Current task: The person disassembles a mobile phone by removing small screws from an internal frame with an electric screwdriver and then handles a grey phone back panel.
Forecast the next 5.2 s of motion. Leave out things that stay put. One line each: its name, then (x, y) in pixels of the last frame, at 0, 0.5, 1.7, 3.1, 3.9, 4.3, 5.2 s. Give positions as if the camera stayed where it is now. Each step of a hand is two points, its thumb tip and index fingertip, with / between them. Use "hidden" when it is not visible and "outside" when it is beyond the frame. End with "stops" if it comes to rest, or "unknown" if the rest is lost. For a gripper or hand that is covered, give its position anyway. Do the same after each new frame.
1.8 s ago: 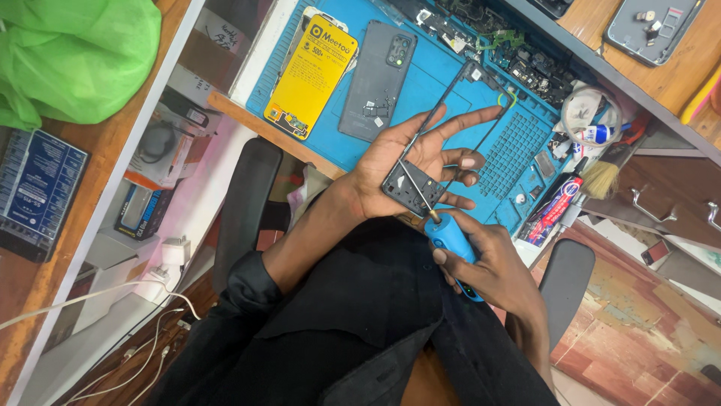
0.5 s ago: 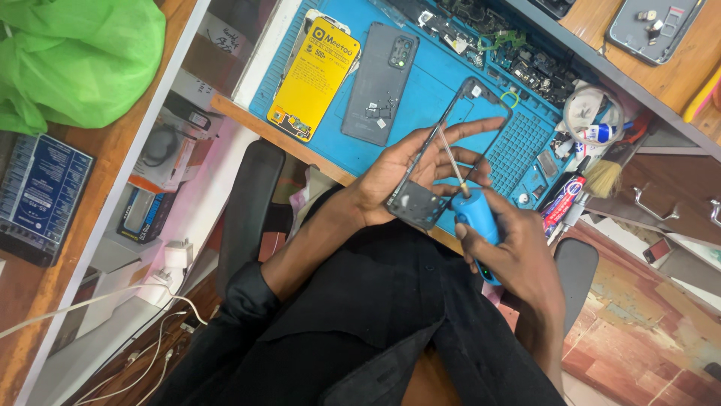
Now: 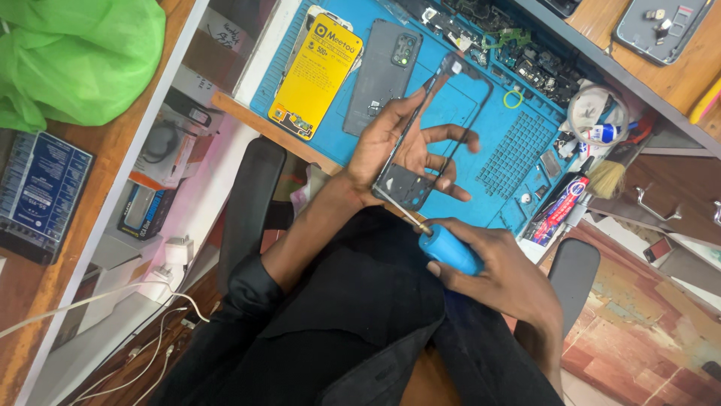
blue electric screwdriver: (453, 253) (470, 232) (486, 230) (492, 227) (508, 227) stops
black phone internal frame: (434, 132) (439, 159) (414, 201) (413, 200) (418, 200) (418, 200) (414, 189)
left hand: (412, 88)/(464, 79) (427, 111)/(477, 100) (460, 156)/(475, 153) (460, 159)/(478, 156) (467, 160)/(484, 151) (465, 161)/(483, 150) (452, 146)/(466, 129)
right hand: (438, 271)/(430, 232) (451, 239)/(446, 217) (465, 233)/(468, 232) (474, 234)/(478, 221) (487, 239)/(494, 214) (487, 239)/(491, 210) (492, 238)/(496, 218)

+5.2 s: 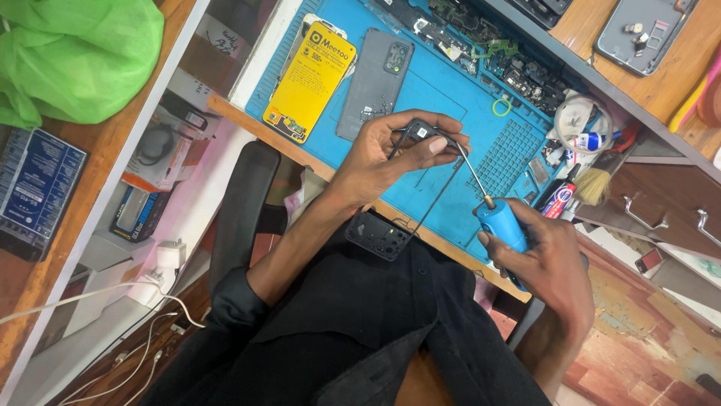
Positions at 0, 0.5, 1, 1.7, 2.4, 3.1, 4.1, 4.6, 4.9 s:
blue electric screwdriver: (504, 229) (502, 228) (493, 223) (491, 227) (495, 228) (446, 250) stops
black phone internal frame: (407, 189) (406, 191) (405, 199) (405, 206) (405, 207) (418, 168) (424, 165) (428, 163) (431, 166)
left hand: (442, 146)/(456, 131) (443, 147)/(459, 132) (447, 160)/(463, 145) (447, 180)/(468, 160) (452, 178)/(469, 163) (354, 91)/(416, 125) (370, 76)/(416, 117) (381, 80)/(422, 118) (385, 85)/(428, 121)
right hand: (484, 238)/(488, 219) (483, 239)/(486, 220) (475, 233)/(479, 205) (475, 242)/(476, 216) (478, 244)/(479, 213) (425, 258)/(419, 204) (425, 258)/(413, 200) (424, 251)/(417, 194) (425, 250)/(418, 193)

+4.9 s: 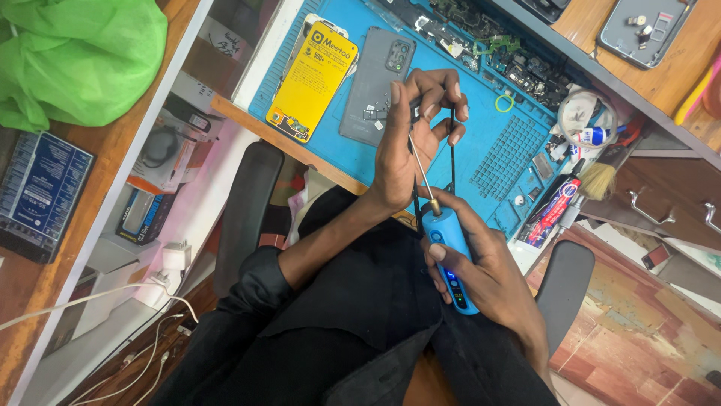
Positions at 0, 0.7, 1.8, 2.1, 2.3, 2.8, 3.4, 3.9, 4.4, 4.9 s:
blue electric screwdriver: (448, 246) (450, 243) (452, 245) (455, 243) (456, 243) (466, 241) (470, 236) (474, 237) (478, 234) (480, 233)
black phone internal frame: (433, 166) (439, 176) (441, 180) (445, 183) (445, 184) (441, 193) (438, 199) (434, 203) (435, 208) (434, 209)
left hand: (386, 87)/(429, 121) (398, 97)/(436, 129) (405, 101)/(447, 137) (411, 101)/(454, 143) (413, 105)/(470, 138) (426, 111)/(484, 145) (429, 117)/(485, 154) (433, 115)/(486, 156) (447, 124)/(485, 164) (446, 133)/(480, 166)
right hand: (428, 250)/(420, 194) (428, 245)/(423, 190) (430, 248)/(428, 193) (432, 245)/(431, 190) (433, 244)/(431, 191) (444, 247)/(442, 192) (449, 241)/(450, 187) (452, 243)/(456, 190) (459, 241)/(463, 190) (460, 245)/(460, 192)

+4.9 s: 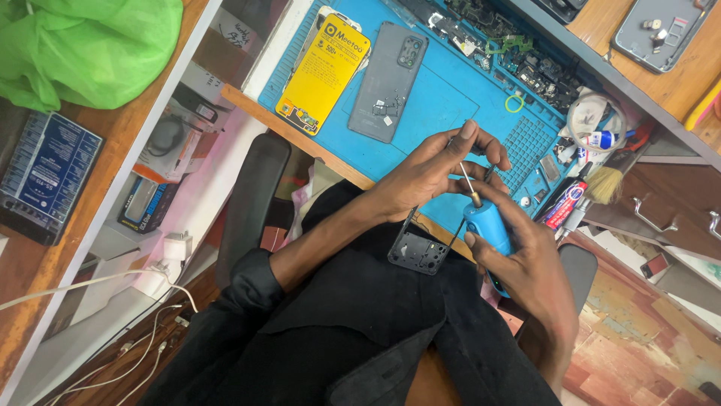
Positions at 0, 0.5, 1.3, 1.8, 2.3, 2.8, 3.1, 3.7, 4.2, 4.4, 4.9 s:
black phone internal frame: (444, 206) (439, 205) (434, 196) (426, 205) (422, 210) (423, 206) (423, 201) stops
left hand: (461, 129)/(493, 164) (467, 131)/(491, 164) (414, 112)/(480, 149) (413, 113)/(472, 164) (417, 111)/(479, 158) (418, 108)/(486, 155) (414, 106)/(481, 154) (417, 107)/(485, 157) stops
right hand: (468, 244)/(470, 190) (467, 234)/(470, 180) (462, 244)/(464, 197) (464, 251)/(462, 193) (472, 242)/(475, 180) (475, 237)/(479, 174) (471, 239)/(473, 178) (472, 240)/(474, 183) (475, 235)/(480, 175) (472, 236)/(476, 177) (471, 235)/(474, 172)

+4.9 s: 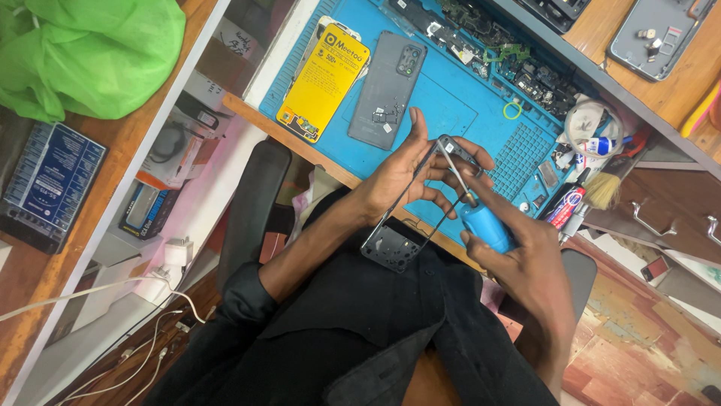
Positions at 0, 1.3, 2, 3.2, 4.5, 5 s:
blue electric screwdriver: (488, 228) (498, 218) (494, 208) (537, 188) (539, 169) (541, 164)
black phone internal frame: (422, 204) (421, 203) (415, 152) (526, 171) (520, 157) (509, 147)
grey phone back panel: (386, 90) (386, 90) (386, 90) (386, 90) (418, 104) (421, 104)
left hand: (412, 114)/(484, 162) (421, 122)/(487, 160) (337, 112)/(414, 80) (427, 171)/(421, 148) (387, 159)/(417, 100) (397, 150)/(422, 101)
right hand: (468, 240)/(471, 178) (476, 230)/(486, 173) (488, 188)/(491, 166) (511, 169)/(547, 149) (521, 165)/(573, 116) (516, 161)/(567, 110)

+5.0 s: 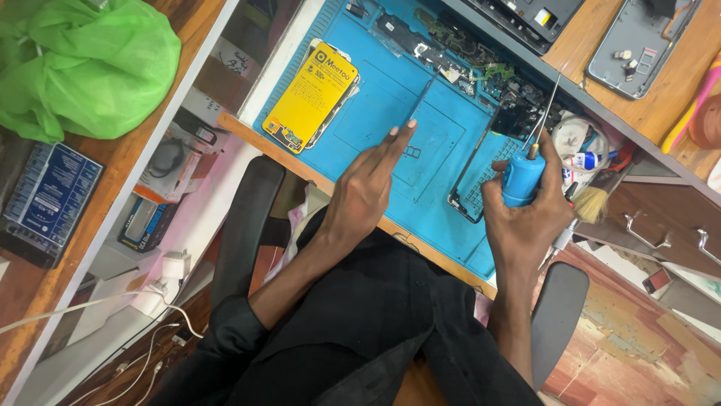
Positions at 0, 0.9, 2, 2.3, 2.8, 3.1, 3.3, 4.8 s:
blue electric screwdriver: (522, 180) (488, 158) (470, 176) (456, 182) (465, 190) (477, 203) (480, 203) (433, 238)
black phone internal frame: (491, 165) (448, 140) (433, 142) stops
grey phone back panel: (406, 126) (388, 107) (408, 114) (430, 125) (436, 136) (448, 148) (450, 152) (397, 106)
left hand: (386, 168)/(407, 123) (372, 146)/(377, 102) (398, 167)/(366, 98) (413, 177)/(387, 109) (382, 154)/(378, 132) (396, 167)/(383, 139) (406, 175)/(395, 143) (407, 117)/(440, 94)
right hand: (499, 178)/(543, 129) (463, 152)/(497, 106) (441, 162)/(461, 141) (422, 172)/(446, 148) (432, 182)/(452, 149) (445, 193)/(464, 159) (447, 196)/(466, 162) (416, 231)/(419, 186)

